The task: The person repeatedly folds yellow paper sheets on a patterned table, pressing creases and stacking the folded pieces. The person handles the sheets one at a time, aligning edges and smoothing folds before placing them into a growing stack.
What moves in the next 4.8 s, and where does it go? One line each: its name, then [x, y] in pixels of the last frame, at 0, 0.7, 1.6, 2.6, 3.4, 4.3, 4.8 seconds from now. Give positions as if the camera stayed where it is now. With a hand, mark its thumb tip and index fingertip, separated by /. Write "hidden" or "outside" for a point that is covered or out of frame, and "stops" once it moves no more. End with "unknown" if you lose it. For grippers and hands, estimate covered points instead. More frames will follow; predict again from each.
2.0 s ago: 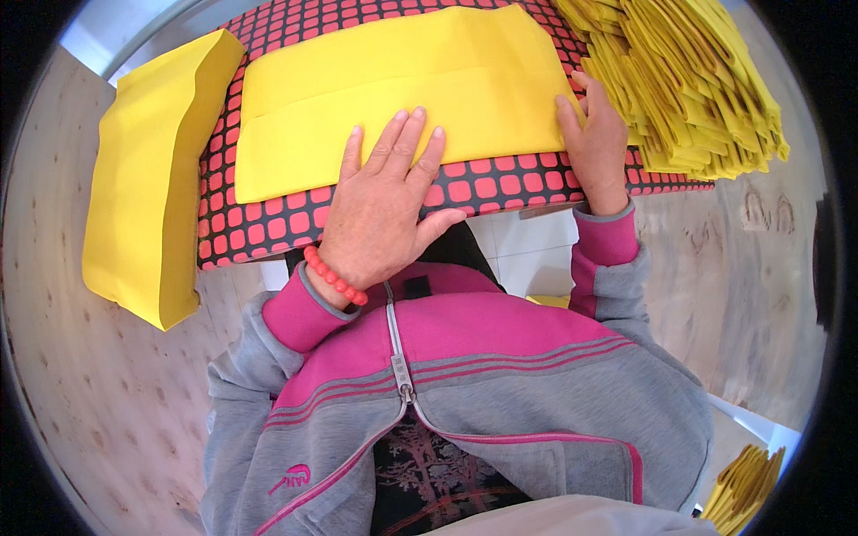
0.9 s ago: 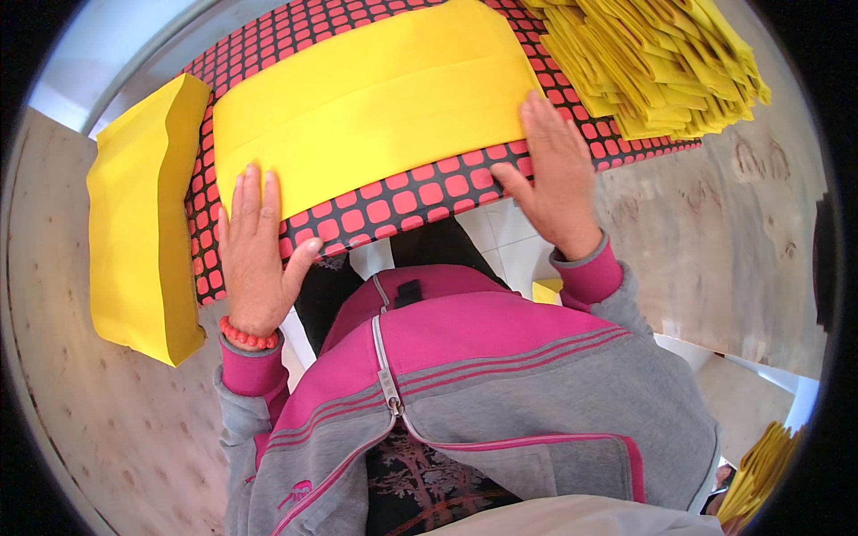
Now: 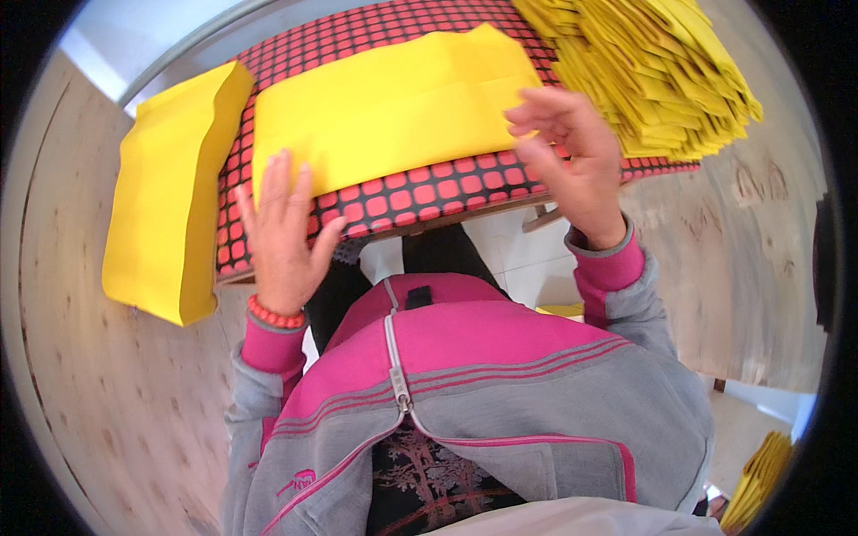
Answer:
folded yellow paper sheet: [395, 107] [375, 109] [426, 191] [410, 130] [403, 142] [399, 141] [413, 131]
left hand: [336, 220]/[307, 164] [436, 279]/[442, 238] [382, 185]/[396, 162] [373, 95]/[374, 98] [313, 134]/[326, 127] [332, 186]/[342, 161] [287, 207]/[305, 186]
right hand: [527, 147]/[522, 98] [458, 141]/[431, 118] [508, 120]/[504, 90] [435, 177]/[418, 157] [427, 187]/[422, 175] [417, 164]/[410, 159] [550, 153]/[537, 134]

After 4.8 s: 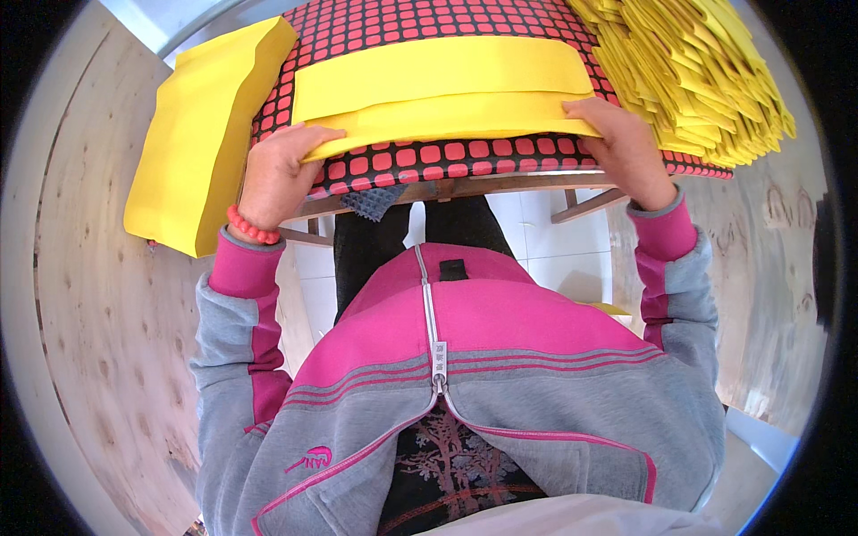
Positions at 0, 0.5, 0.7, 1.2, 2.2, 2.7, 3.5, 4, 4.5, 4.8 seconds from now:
folded yellow paper sheet: [449, 88] [447, 95] [437, 98] [415, 101] [432, 100] [432, 112] [457, 99] stops
left hand: [317, 154]/[337, 135] [307, 143]/[304, 139] [302, 137]/[295, 119] [289, 130]/[270, 109] [290, 137]/[277, 113] [388, 132]/[374, 85] [476, 136]/[467, 81] [474, 130]/[461, 79] stops
right hand: [585, 131]/[572, 109] [580, 111]/[578, 104] [578, 105]/[577, 99] [576, 96]/[577, 90] [578, 103]/[589, 81] [580, 102]/[589, 82] [520, 129]/[534, 99] [545, 142]/[567, 129] [501, 167]/[515, 145] [537, 153]/[556, 138]

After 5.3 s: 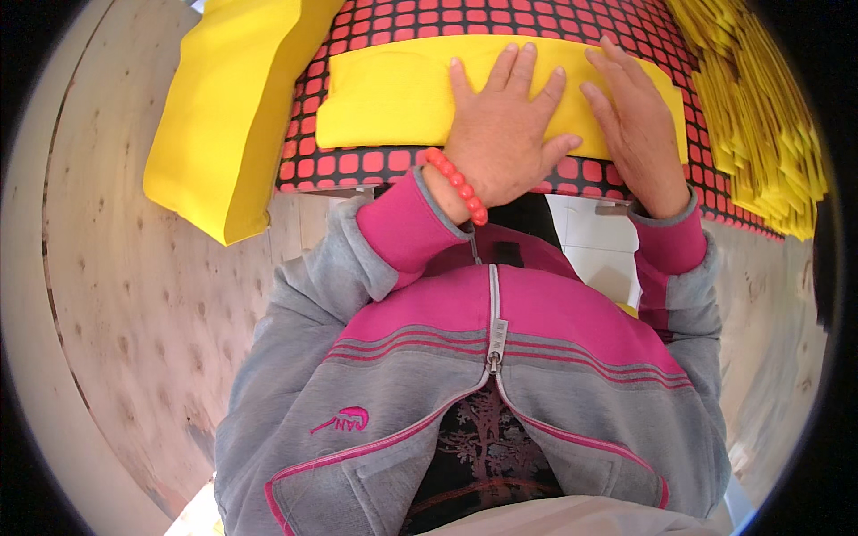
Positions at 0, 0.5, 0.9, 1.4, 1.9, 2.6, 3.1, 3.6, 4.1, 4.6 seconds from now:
folded yellow paper sheet: [509, 94] [504, 94] [512, 91] [515, 91] [517, 93] [515, 93] [520, 90] [511, 90] [519, 147] [538, 213]
left hand: [568, 140]/[556, 72] [429, 179]/[395, 114] [494, 131]/[474, 73] [495, 87]/[464, 32] [456, 93]/[423, 40] [508, 95]/[492, 43] [442, 93]/[415, 35] [398, 166]/[389, 111] [485, 191]/[526, 197] [492, 197]/[515, 165]
right hand: [592, 87]/[597, 58] [576, 89]/[586, 53] [569, 93]/[584, 55] [569, 83]/[579, 54] [570, 93]/[571, 53] [524, 72]/[527, 39] [626, 105]/[629, 76] [611, 85]/[621, 52] [630, 173]/[645, 161] [561, 119]/[515, 132]

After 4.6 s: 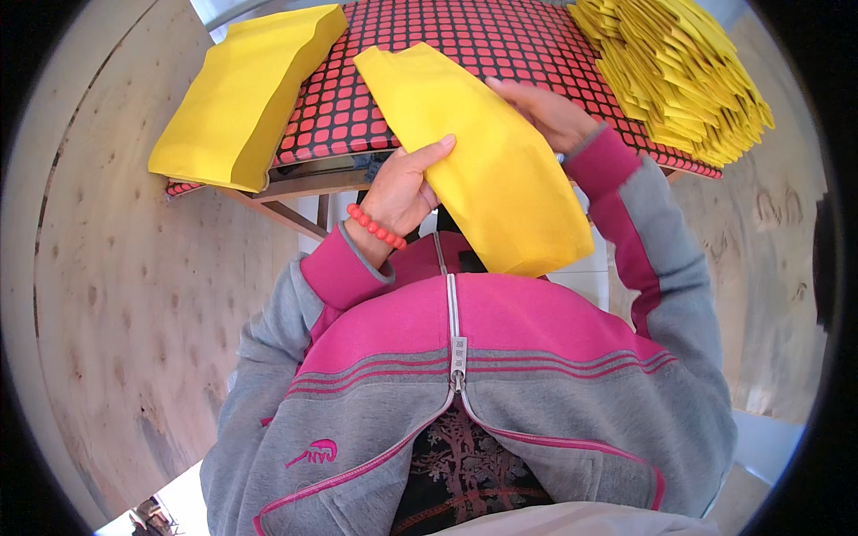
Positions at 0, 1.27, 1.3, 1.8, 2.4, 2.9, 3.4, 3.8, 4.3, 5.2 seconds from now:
folded yellow paper sheet: [485, 158] [439, 5] [439, 9] [428, 62] [432, 60] [434, 61] [435, 65] [433, 68] [430, 76] [430, 66]
left hand: [448, 136]/[463, 125] [435, 26]/[436, 21] [435, 28]/[436, 23] [401, 86]/[406, 89] [426, 90]/[423, 50] [443, 118]/[432, 69] [440, 149]/[436, 89] [427, 164]/[431, 97] [424, 163]/[421, 106] [417, 189]/[412, 130]
right hand: [490, 87]/[461, 106] outside outside [466, 44]/[454, 57] [435, 24]/[429, 14] [413, 49]/[397, 38] [415, 17]/[403, 7] [412, 6]/outside [415, 75]/[394, 57] [457, 193]/[440, 152]

